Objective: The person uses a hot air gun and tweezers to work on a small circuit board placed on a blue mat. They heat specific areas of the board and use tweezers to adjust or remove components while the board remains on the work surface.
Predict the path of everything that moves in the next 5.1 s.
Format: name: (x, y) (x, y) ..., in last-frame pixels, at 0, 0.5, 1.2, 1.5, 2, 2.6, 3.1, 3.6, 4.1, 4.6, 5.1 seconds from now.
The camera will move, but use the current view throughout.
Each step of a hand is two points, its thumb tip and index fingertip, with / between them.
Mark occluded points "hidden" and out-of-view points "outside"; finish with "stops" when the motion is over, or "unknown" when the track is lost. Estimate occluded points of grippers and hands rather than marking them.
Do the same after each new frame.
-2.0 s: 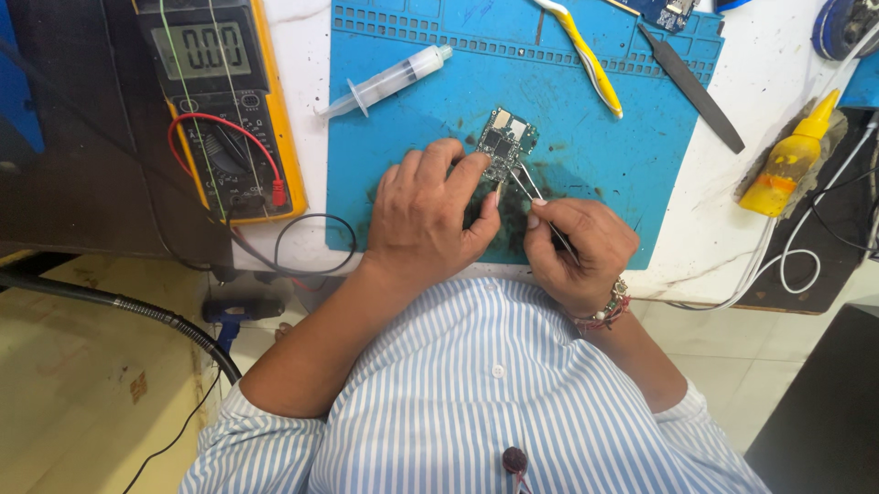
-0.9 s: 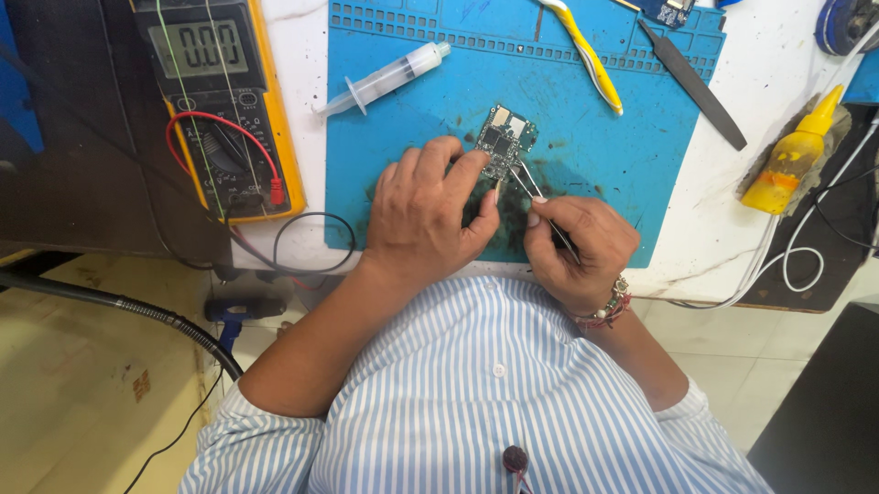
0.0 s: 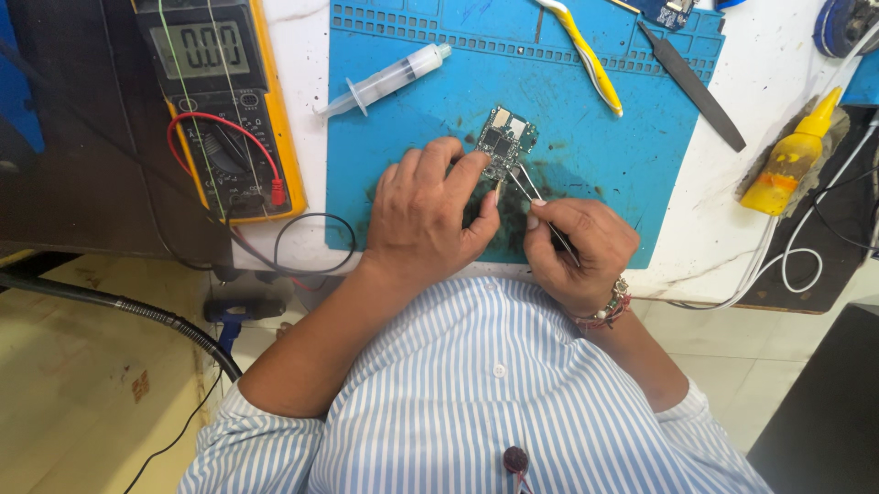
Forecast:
metal tweezers: (543, 211) (543, 212) (544, 211) (544, 211) (543, 211) (542, 206) (542, 207) (542, 210) (544, 228) (548, 239) (567, 232)
left hand: (491, 199)/(480, 157) (491, 199)/(481, 157) (490, 197)/(482, 155) (491, 197)/(482, 155) (493, 197)/(482, 155) (491, 197)/(482, 155) (490, 195)/(481, 153) (489, 195)/(480, 153) (494, 193)/(493, 178) (503, 208)/(505, 180) (506, 211)/(493, 196)
right hand: (539, 213)/(538, 204) (538, 213)/(539, 204) (539, 213)/(540, 204) (540, 212)/(541, 203) (540, 211)/(540, 204) (538, 210)/(540, 200) (538, 208)/(539, 201) (539, 212)/(540, 203) (541, 223)/(540, 219) (542, 233)/(544, 230) (570, 229)/(569, 225)

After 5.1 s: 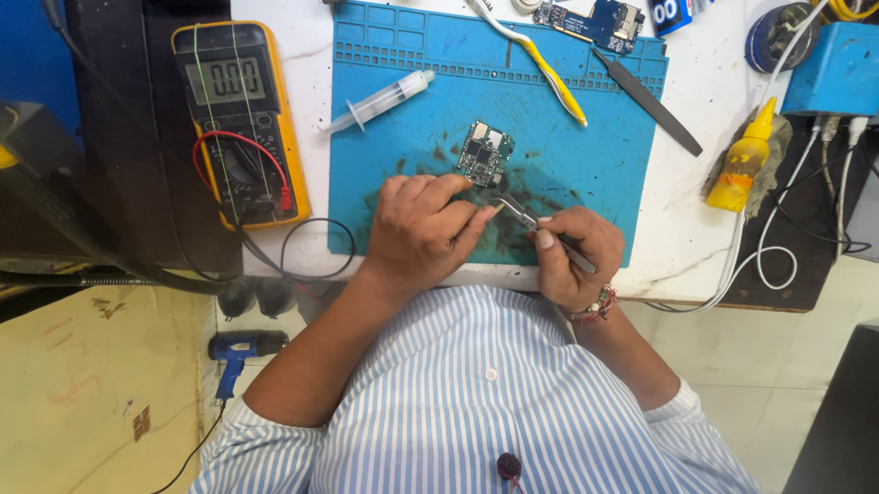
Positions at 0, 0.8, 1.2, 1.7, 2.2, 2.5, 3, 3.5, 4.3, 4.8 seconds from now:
metal tweezers: (544, 232) (546, 235) (547, 228) (544, 225) (538, 225) (536, 227) (534, 225) (591, 189) (571, 196) (567, 193)
black and yellow hot air gun: (30, 189) (30, 189) (30, 189) (30, 189) (30, 189) (10, 178) outside (153, 244) (355, 218) (338, 210)
left hand: (488, 214)/(476, 201) (489, 213)/(476, 208) (492, 223)/(477, 219) (116, 297)/(170, 258) (51, 264)/(122, 226) (30, 236)/(76, 215) outside/(41, 289) (40, 374)/(25, 338) (386, 209)/(368, 226) (348, 198)/(337, 221)
right hand: (547, 229)/(545, 226) (537, 225)/(536, 221) (545, 218)/(544, 211) (542, 216)/(542, 209) (534, 218)/(536, 211) (530, 221)/(532, 212) (529, 218)/(531, 210) (575, 191)/(590, 173) (553, 191)/(561, 178) (551, 189)/(558, 178)

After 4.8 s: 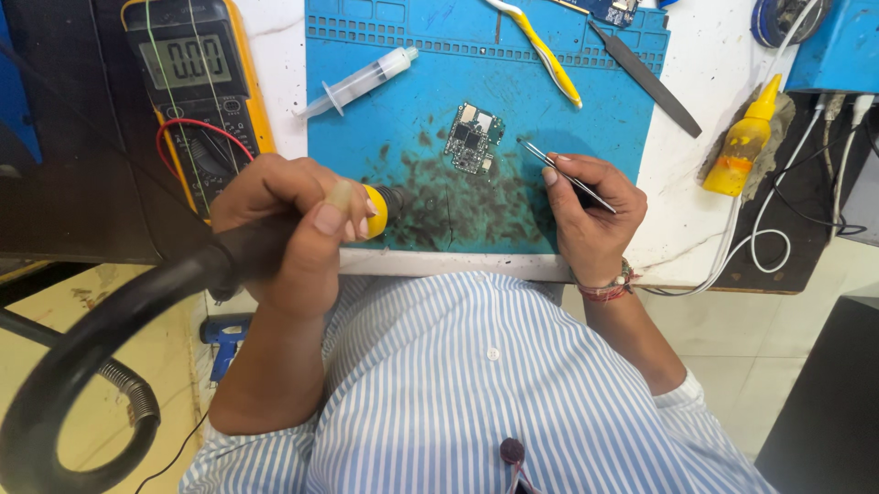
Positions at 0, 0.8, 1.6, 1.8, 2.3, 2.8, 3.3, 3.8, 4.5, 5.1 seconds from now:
metal tweezers: (569, 177) (541, 180) (534, 184) (534, 184) (536, 184) (542, 180) (540, 187) stops
black and yellow hot air gun: (319, 229) (346, 172) (344, 171) (345, 173) stops
left hand: (332, 201)/(321, 225) (334, 121)/(335, 142) (339, 129)/(342, 154) (341, 128)/(343, 152) (339, 131)/(341, 155) (340, 129)/(342, 153) (352, 133)/(351, 157) (350, 134)/(352, 158) stops
right hand: (552, 173)/(560, 161) (522, 181)/(523, 169) (517, 186)/(519, 173) (516, 186)/(518, 172) (517, 184)/(519, 172) (521, 183)/(525, 168) (522, 186)/(525, 174) stops

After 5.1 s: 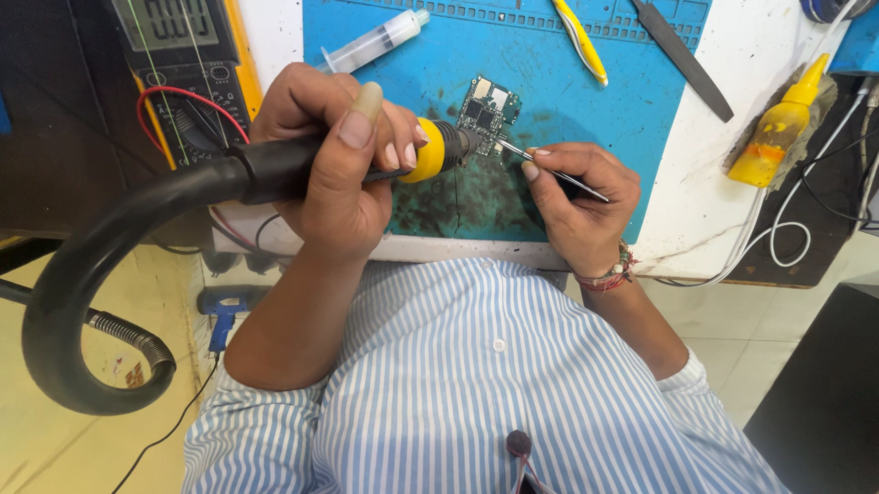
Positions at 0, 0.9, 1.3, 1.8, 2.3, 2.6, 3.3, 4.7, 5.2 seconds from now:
black and yellow hot air gun: (365, 156) (348, 181) (332, 193) (312, 199) (313, 198) (314, 197) (347, 165) (404, 142) (402, 146)
left hand: (356, 112)/(353, 132) (328, 142)/(325, 167) (306, 158)/(307, 176) (277, 172)/(285, 181) (282, 169)/(285, 180) (282, 169)/(285, 180) (332, 119)/(328, 142) (448, 86)/(425, 119) (440, 91)/(422, 124)

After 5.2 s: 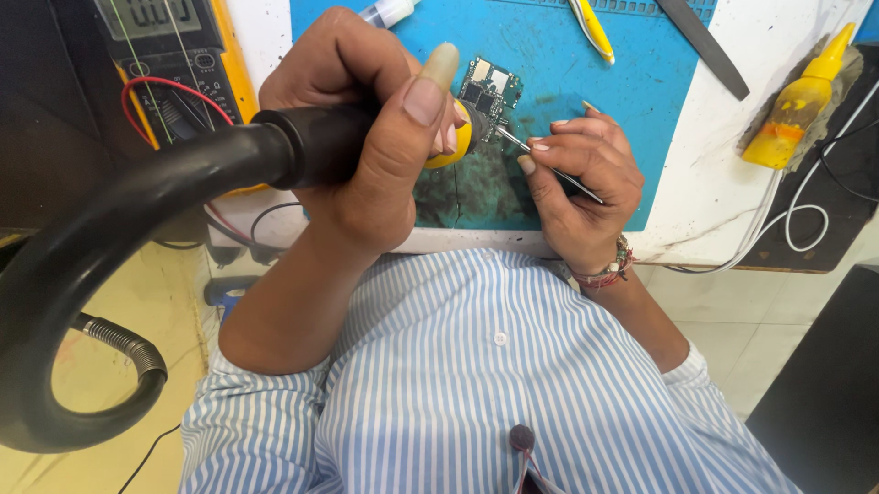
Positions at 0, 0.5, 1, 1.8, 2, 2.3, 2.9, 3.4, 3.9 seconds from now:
black and yellow hot air gun: (385, 137) (385, 137) (382, 139) (383, 140) (382, 140) (381, 140) (379, 141) (292, 212) hidden
left hand: (424, 75)/(406, 112) (425, 75)/(407, 112) (423, 77)/(406, 114) (423, 80)/(405, 117) (421, 80)/(403, 116) (421, 77)/(403, 114) (418, 77)/(399, 118) (176, 247)/(252, 221) unknown

